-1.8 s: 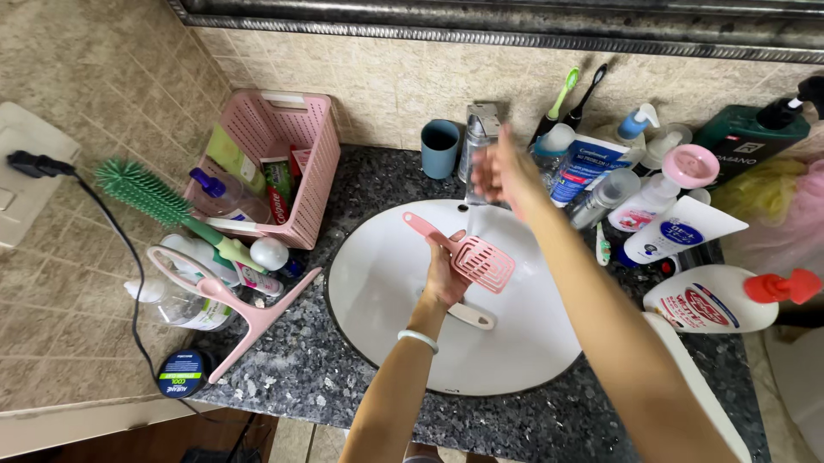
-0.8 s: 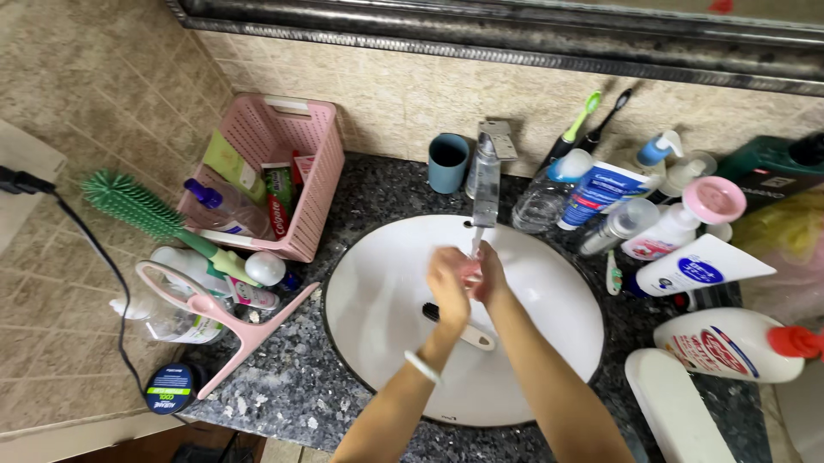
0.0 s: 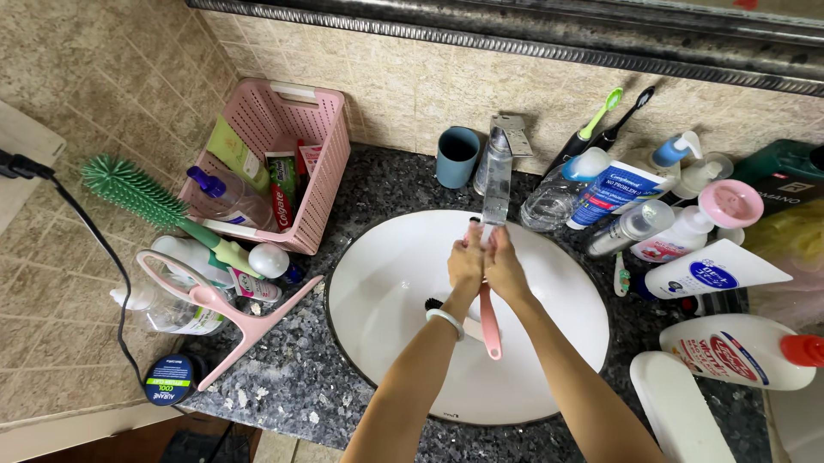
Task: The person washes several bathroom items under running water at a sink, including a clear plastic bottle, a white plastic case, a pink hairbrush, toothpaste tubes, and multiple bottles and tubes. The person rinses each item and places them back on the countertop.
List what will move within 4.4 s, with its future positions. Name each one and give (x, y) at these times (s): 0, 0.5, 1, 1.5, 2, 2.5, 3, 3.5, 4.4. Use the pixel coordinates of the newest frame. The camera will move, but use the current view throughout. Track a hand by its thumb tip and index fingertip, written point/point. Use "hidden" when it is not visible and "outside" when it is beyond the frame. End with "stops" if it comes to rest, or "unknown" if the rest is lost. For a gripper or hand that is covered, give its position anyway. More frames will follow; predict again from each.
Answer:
pink vented hairbrush: (487, 296) (481, 277) (469, 249) (451, 242) (436, 255) (436, 254) (416, 272) (398, 273) (407, 279)
left hand: (476, 227)/(469, 247) (496, 245)/(442, 244) (432, 222)/(458, 214) (402, 220)/(427, 201) (388, 225)/(415, 203) (387, 219)/(414, 200) (352, 226)/(395, 217) (330, 222)/(380, 218) (348, 225)/(390, 223)
right hand: (487, 240)/(493, 225) (486, 234)/(482, 243) (489, 287)/(493, 258) (508, 252)/(508, 277) (461, 266)/(459, 260) (480, 256)/(481, 248) (579, 237)/(577, 228) (475, 236)/(486, 235) (474, 250)/(483, 258)

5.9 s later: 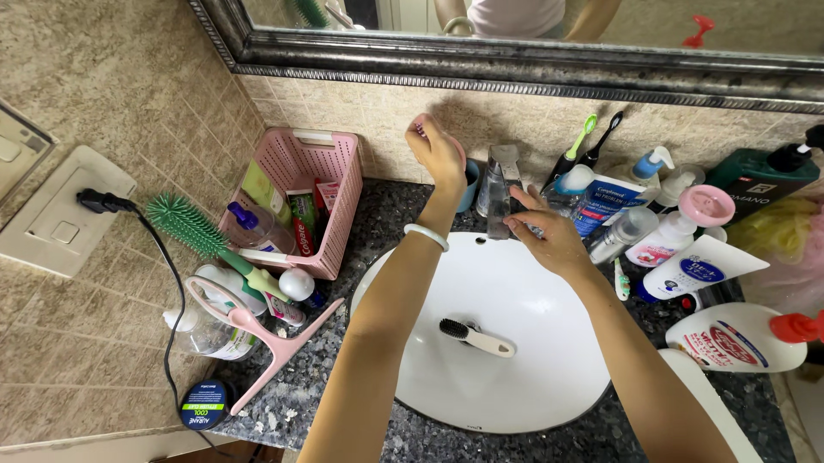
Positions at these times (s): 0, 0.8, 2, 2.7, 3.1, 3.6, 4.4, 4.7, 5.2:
Colgate and black toothpaste tubes (bunch): (303, 223) (303, 223) (329, 236) (404, 212) (489, 286) (498, 289) (497, 285) (489, 281) (443, 269)
small pink toothpaste tube: (328, 194) (328, 194) (327, 178) (351, 181) (457, 262) stops
round black hairbrush with red handle: hidden hidden hidden (376, 268) (494, 304) (476, 298) (456, 303) stops
left hand: (423, 115)/(424, 116) (416, 173)/(402, 167) (341, 202)/(330, 205) (381, 201)/(387, 199) (476, 268)/(475, 267) (471, 281)/(466, 278) (491, 264)/(496, 265) (441, 251)/(466, 247) (418, 247)/(433, 250)
right hand: (508, 226)/(505, 223) (503, 227)/(501, 216) (495, 324)/(498, 307) (517, 173)/(508, 189) (524, 213)/(507, 227) (497, 291)/(511, 297) (501, 294)/(503, 282) (502, 300)/(505, 282) (492, 266)/(483, 267)

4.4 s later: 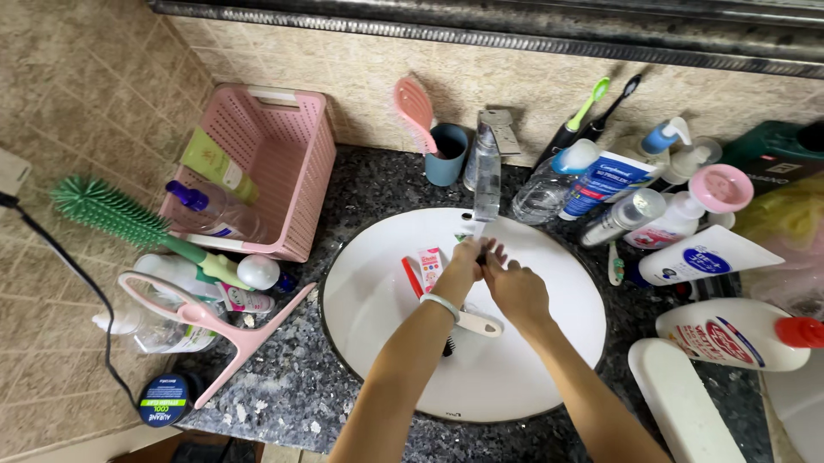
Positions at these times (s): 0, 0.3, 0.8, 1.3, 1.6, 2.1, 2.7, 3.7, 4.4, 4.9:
Colgate and black toothpaste tubes (bunch): (482, 257) (473, 254) (424, 242) (483, 265) (502, 293) (565, 328) (691, 424) (711, 434) stops
small pink toothpaste tube: (430, 268) (430, 268) (430, 268) (430, 268) (430, 268) (459, 286) (535, 268) (447, 247) (452, 252) (454, 238)
left hand: (477, 232)/(481, 232) (423, 219)/(451, 214) (397, 220)/(414, 221) (441, 235)/(474, 246) (479, 244)/(499, 246) (445, 281)/(424, 254) (470, 237)/(468, 235) (453, 235)/(459, 222) (415, 221)/(437, 229) (462, 229)/(457, 217)
right hand: (486, 272)/(489, 258) (487, 278)/(490, 257) (478, 241)/(468, 241) (520, 278)/(511, 295) (505, 340)/(511, 336) (544, 386)/(543, 367) outside (468, 241)/(467, 251) (474, 258)/(465, 252) (489, 252)/(485, 247)

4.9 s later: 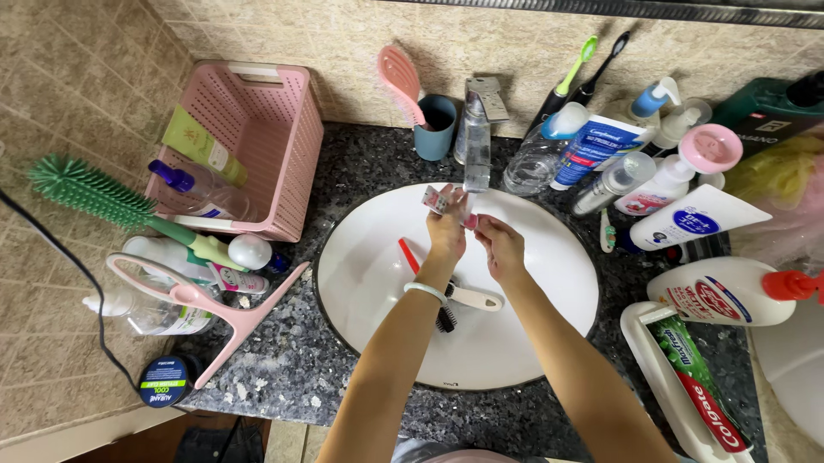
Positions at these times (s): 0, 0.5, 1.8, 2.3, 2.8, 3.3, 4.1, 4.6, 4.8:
small pink toothpaste tube: (449, 208) (482, 228) (649, 284) (648, 275) stops
round black hairbrush with red handle: (436, 301) (436, 301) (436, 301) (431, 296) (462, 276) (436, 209) (432, 210) (501, 213) (514, 217)
small white brush with black bristles: (470, 297) (470, 297) (470, 297) (457, 294) (508, 283) (484, 292) stops
left hand: (456, 202)/(451, 190) (448, 197)/(475, 210) (617, 273)/(614, 265) (418, 254)/(416, 249) (452, 259)/(446, 266) (435, 207)/(431, 212) (406, 203)/(408, 198) (463, 198)/(461, 217) (500, 194)/(486, 212)
right hand: (484, 222)/(480, 218) (504, 249)/(500, 246) (617, 320)/(625, 321) (460, 305)/(457, 282) (504, 280)/(508, 271) (456, 225)/(467, 221) (483, 208)/(476, 201) (527, 227)/(538, 201) (534, 231)/(546, 207)

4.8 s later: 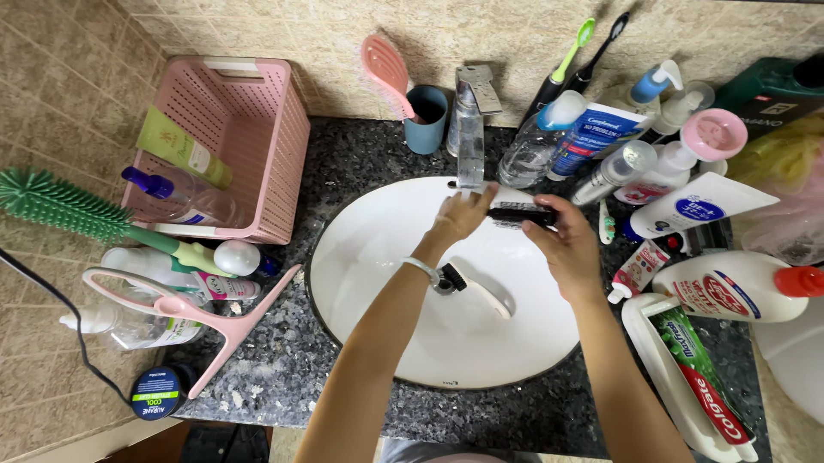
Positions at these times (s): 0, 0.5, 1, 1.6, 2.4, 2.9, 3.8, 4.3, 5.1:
round black hairbrush with red handle: (505, 213) (511, 247) (802, 376) (818, 422) hidden hidden hidden (749, 376) (749, 376)
clear bottle with purple pump: (185, 201) (185, 201) (185, 201) (185, 201) (185, 201) (201, 184) (383, 222) (446, 221) (434, 210)
left hand: (492, 188)/(479, 206) (465, 261)/(467, 254) (637, 349)/(629, 339) (594, 268)/(577, 278) (393, 266)/(388, 265) (211, 169)/(165, 151) (358, 163)/(364, 147) (409, 183)/(413, 166) (441, 211)/(420, 185)
right hand: (526, 226)/(537, 201) (539, 235)/(557, 223) (693, 360)/(715, 317) (715, 363)/(730, 343) (458, 283)/(463, 269) (423, 275)/(426, 261) (457, 236)/(414, 200) (492, 208)/(454, 209) (459, 198)/(443, 209)

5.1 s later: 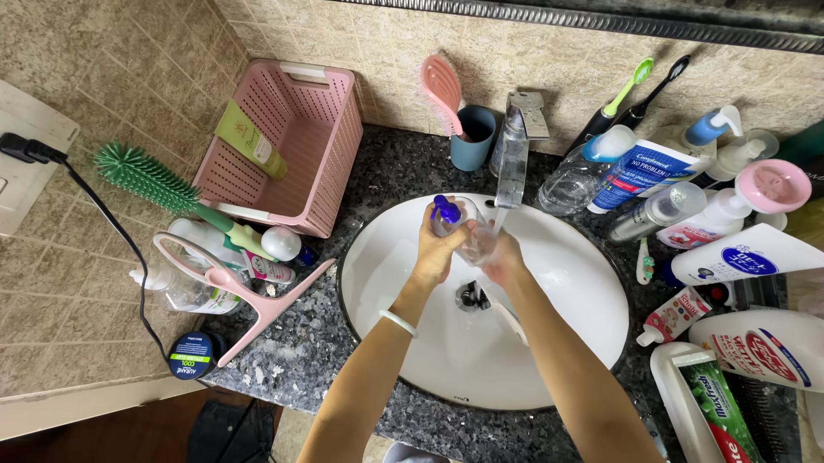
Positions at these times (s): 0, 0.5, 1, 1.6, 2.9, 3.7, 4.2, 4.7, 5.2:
clear bottle with purple pump: (465, 229) (490, 240) (499, 243) (474, 235) (482, 285) (516, 263) (531, 257) (491, 254) (460, 265)
left hand: (471, 230)/(454, 203) (505, 242)/(491, 206) (506, 232)/(484, 207) (495, 216)/(468, 204) (511, 278)/(438, 228) (488, 239)/(512, 255) (516, 227)/(521, 247) (459, 234)/(469, 231) (433, 254)/(454, 259)
right hand: (492, 221)/(474, 229) (516, 236)/(500, 236) (532, 237)/(521, 234) (502, 224)/(493, 216) (465, 222)/(486, 234) (536, 235)/(549, 243) (569, 247)/(577, 258) (526, 251)/(538, 250) (485, 250)/(483, 238)

